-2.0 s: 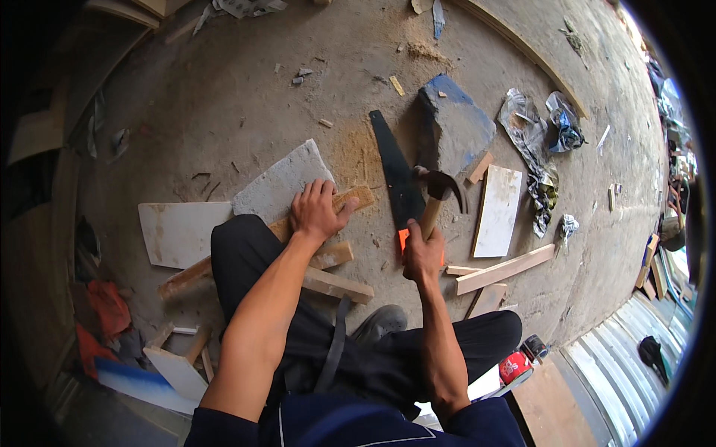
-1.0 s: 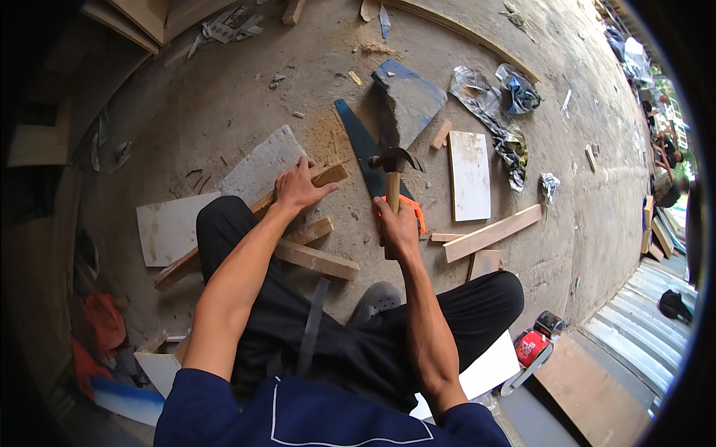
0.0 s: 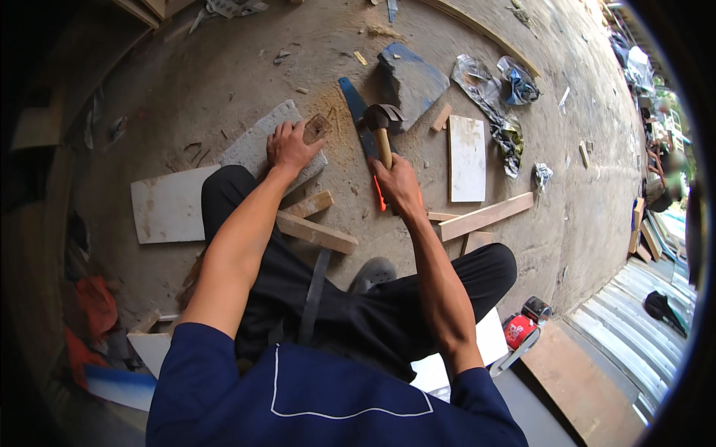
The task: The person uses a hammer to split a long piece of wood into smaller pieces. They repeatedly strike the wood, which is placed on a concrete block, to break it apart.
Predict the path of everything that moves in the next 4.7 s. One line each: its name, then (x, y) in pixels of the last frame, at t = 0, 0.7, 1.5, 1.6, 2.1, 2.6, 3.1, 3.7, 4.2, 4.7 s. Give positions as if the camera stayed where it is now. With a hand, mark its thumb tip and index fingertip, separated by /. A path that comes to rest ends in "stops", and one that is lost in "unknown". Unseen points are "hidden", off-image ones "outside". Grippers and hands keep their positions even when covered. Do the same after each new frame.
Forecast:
claw hammer with wooden handle: (383, 144) (388, 152) (387, 156) (389, 155) (380, 142) (383, 145) (407, 147) (405, 154) (390, 163) (405, 175)
left hand: (327, 144)/(306, 125) (326, 152)/(319, 127) (329, 162)/(314, 141) (328, 161)/(314, 141) (326, 165)/(312, 144) (326, 166)/(312, 144) (326, 162)/(312, 140) (321, 151)/(310, 136) (324, 165)/(311, 145) (325, 168)/(309, 149)
right hand: (371, 159)/(383, 169) (376, 168)/(386, 178) (375, 169)/(385, 181) (375, 168)/(386, 181) (370, 156)/(380, 165) (370, 156)/(375, 165) (395, 158)/(401, 173) (390, 164)/(393, 180) (377, 173)/(381, 188) (392, 174)/(392, 189)

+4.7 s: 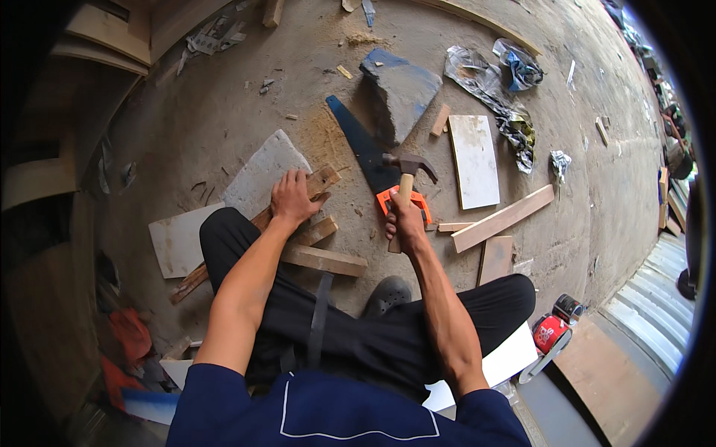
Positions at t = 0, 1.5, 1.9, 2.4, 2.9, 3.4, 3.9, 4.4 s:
claw hammer with wooden handle: (405, 190) (402, 170) (403, 150) (391, 164) (398, 142) (381, 159) (378, 164) (376, 151)
left hand: (324, 192)/(306, 175) (320, 200)/(307, 180) (318, 206)/(309, 181) (317, 208)/(309, 183) (321, 207)/(311, 183) (328, 196)/(311, 178) stops
right hand: (391, 191)/(394, 206) (386, 186)/(398, 193) (392, 170)/(404, 177) (387, 184)/(401, 186) (389, 159)/(402, 164) (382, 179)/(393, 179) (387, 182)/(394, 182) (386, 175)/(391, 172)

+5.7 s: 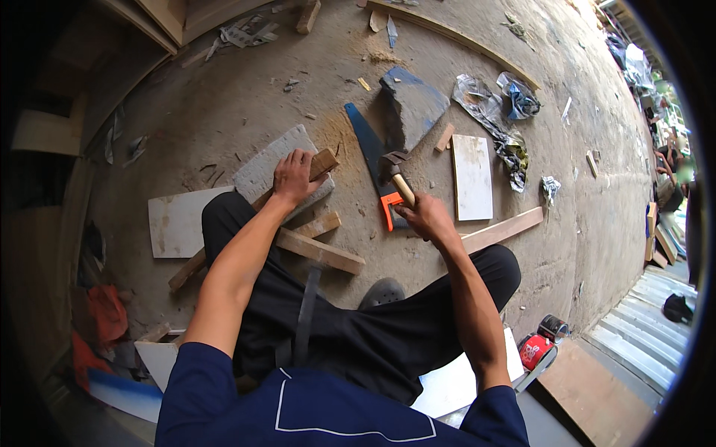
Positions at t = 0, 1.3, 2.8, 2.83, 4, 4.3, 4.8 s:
claw hammer with wooden handle: (403, 188) (365, 145) (376, 155) (376, 155) (391, 167) (400, 165) (397, 162)
long weathered wooden plank: (261, 205) (277, 208) (264, 203) (264, 202) (266, 189) (261, 192) (251, 198)
left hand: (325, 176)/(311, 154) (333, 185)/(323, 165) (326, 181)/(315, 161) (326, 181)/(315, 161) (319, 174)/(306, 155) (314, 169)/(307, 155) (301, 159)/(300, 153)
right hand: (397, 209)/(411, 208) (375, 163)/(380, 159) (373, 178)/(379, 170) (373, 177)/(379, 169) (394, 191)/(396, 187) stops

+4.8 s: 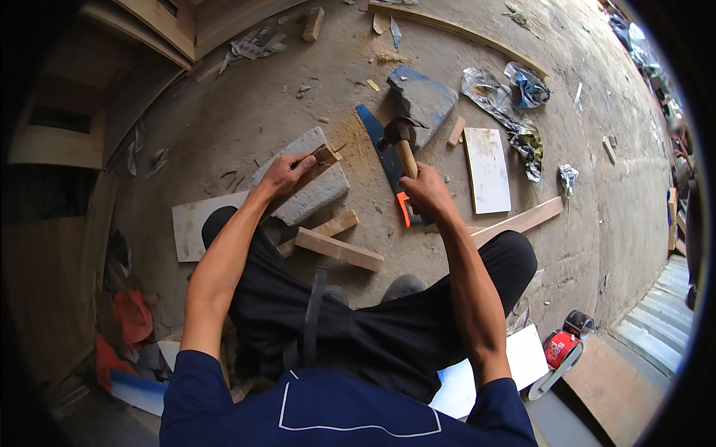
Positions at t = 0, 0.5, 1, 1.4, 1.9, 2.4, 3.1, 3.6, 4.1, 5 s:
claw hammer with wooden handle: (407, 156) (395, 162) (392, 174) (396, 172) (400, 175) (403, 177) (393, 180) (394, 160) (397, 158) (389, 155)
long weathered wooden plank: (268, 199) (276, 205) (278, 210) (269, 208) (276, 215) (287, 219) stops
left hand: (314, 160)/(314, 154) (322, 161)/(321, 159) (343, 190)/(327, 168) (341, 176)/(320, 157) (346, 182)/(329, 162) (345, 182)/(329, 167) (347, 183)/(330, 169) stops
right hand: (404, 182)/(408, 179) (390, 186)/(396, 186) (391, 196)/(396, 197) (391, 194)/(396, 194) (395, 195)/(401, 195) (390, 190)/(397, 198) (382, 191)/(389, 200) (380, 169)/(387, 179) (378, 174)/(382, 174) (386, 172)/(389, 171)

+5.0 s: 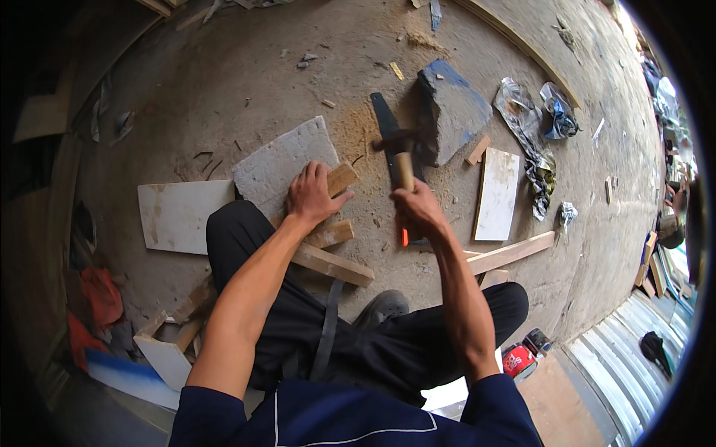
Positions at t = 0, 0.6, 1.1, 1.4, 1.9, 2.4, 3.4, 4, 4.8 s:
claw hammer with wooden handle: (404, 170) (413, 160) (429, 144) (410, 168) (428, 141) (399, 168) (442, 203) (431, 215) (431, 217)
long weathered wooden plank: (277, 223) (277, 224) (275, 225) (275, 223) (274, 222) (275, 222) (274, 210) stops
left hand: (350, 193)/(325, 172) (354, 200)/(326, 174) (355, 201)/(325, 175) (354, 200)/(325, 174) (353, 201)/(325, 174) (353, 201)/(325, 175) (323, 160)/(305, 173) (328, 157)/(315, 151) (326, 169)/(317, 156)
right hand: (397, 191)/(400, 188) (404, 185)/(407, 183) (412, 172)/(414, 170) (402, 191)/(405, 189) (413, 167)/(415, 166) (400, 186)/(403, 184) (437, 236)/(435, 230) (429, 248)/(429, 244) (430, 250)/(429, 245)

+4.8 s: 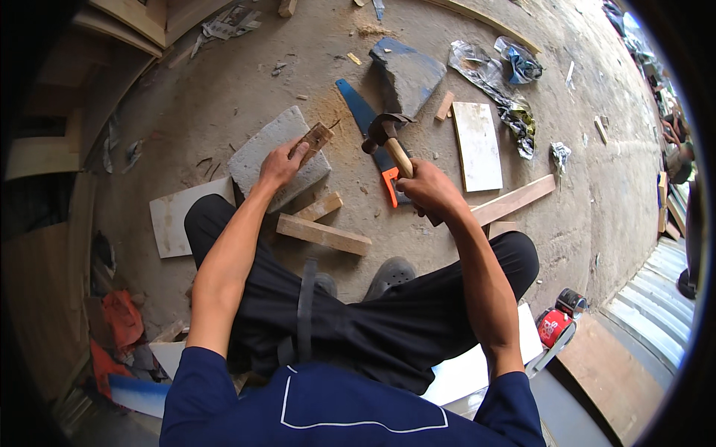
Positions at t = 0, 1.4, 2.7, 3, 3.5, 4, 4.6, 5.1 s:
claw hammer with wooden handle: (398, 154) (393, 170) (395, 159) (383, 178) (392, 162) (392, 168) (392, 170) (390, 174)
long weathered wooden plank: (262, 192) (264, 193) (260, 195) (262, 192) (263, 191) (261, 192) (247, 186) (244, 180)
left hand: (305, 145)/(299, 140) (317, 151)/(308, 157) (317, 151)/(307, 159) (329, 162)/(311, 155) (328, 169)/(312, 152) (328, 167)/(313, 150) (305, 138)/(299, 148) (320, 151)/(307, 145)
right hand: (405, 185)/(406, 184) (378, 175)/(387, 172) (379, 176)/(384, 174) (372, 192)/(375, 194) (375, 178)/(381, 176) (381, 183)/(387, 186) (379, 185)/(387, 188) (375, 187)/(383, 192)

